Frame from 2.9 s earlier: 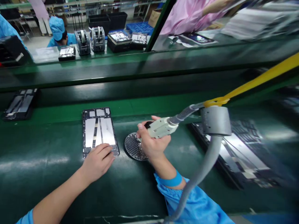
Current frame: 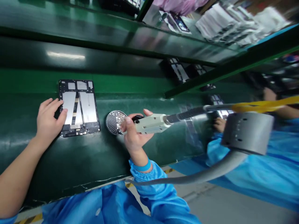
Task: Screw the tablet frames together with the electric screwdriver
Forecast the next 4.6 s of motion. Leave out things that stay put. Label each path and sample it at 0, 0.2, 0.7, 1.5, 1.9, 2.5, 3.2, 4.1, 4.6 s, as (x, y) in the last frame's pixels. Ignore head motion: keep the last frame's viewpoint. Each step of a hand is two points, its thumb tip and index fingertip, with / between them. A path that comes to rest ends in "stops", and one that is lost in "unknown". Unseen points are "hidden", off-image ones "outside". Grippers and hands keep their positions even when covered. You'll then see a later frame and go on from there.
pale green electric screwdriver: (150, 124) (174, 119) (117, 116) (131, 121) (131, 123) (128, 126) (120, 122) (108, 125) (162, 115)
left hand: (66, 110)/(64, 103) (66, 112)/(65, 104) (68, 113)/(68, 105) (94, 136)/(95, 140) (94, 136)/(94, 139) (94, 139)/(96, 139) (74, 119)/(80, 118) (76, 125)/(82, 122) (81, 137)/(89, 133)
right hand: (130, 119)/(147, 113) (133, 114)/(155, 104) (95, 116)/(108, 105) (105, 120)/(119, 107) (102, 122)/(118, 108) (101, 126)/(117, 110) (97, 121)/(111, 109) (87, 125)/(98, 114) (133, 113)/(151, 104)

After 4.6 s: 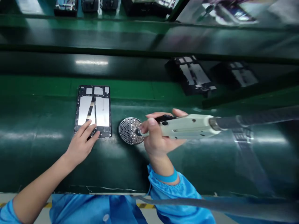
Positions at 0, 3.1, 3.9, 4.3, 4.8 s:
pale green electric screwdriver: (185, 127) (173, 121) (159, 118) (163, 119) (171, 119)
black tablet frame with silver panels: (192, 73) (152, 66) (85, 112) (87, 106) (89, 104)
left hand: (93, 138)/(101, 134) (136, 62)/(132, 66) (75, 127)/(77, 119) (92, 136)/(99, 134) (98, 130)/(102, 129)
right hand: (149, 121)/(172, 113) (152, 114)/(148, 112) (133, 113)/(136, 109) (136, 115)/(138, 112) (140, 115)/(145, 111)

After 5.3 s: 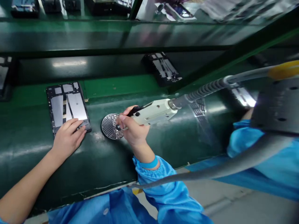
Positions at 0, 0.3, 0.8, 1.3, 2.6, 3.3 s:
pale green electric screwdriver: (152, 113) (144, 114) (144, 123) (136, 124) (111, 118) (117, 115)
right hand: (120, 116)/(125, 115) (119, 117)/(122, 112) (115, 126)/(119, 123) (111, 127)/(116, 126) (88, 124)/(92, 119) (90, 122)/(94, 116)

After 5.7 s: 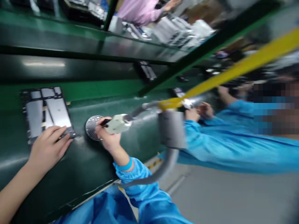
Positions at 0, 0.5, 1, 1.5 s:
pale green electric screwdriver: hidden (103, 111) (88, 121) (80, 127)
left hand: (67, 140)/(70, 138) (34, 127)/(35, 122) (37, 127)/(39, 123) (37, 129)/(40, 125)

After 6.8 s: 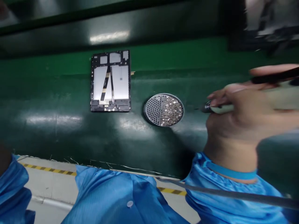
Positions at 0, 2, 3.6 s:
pale green electric screwdriver: (276, 96) outside (274, 83)
right hand: (229, 85)/(244, 81) (212, 84)/(232, 75) (203, 78)/(212, 71)

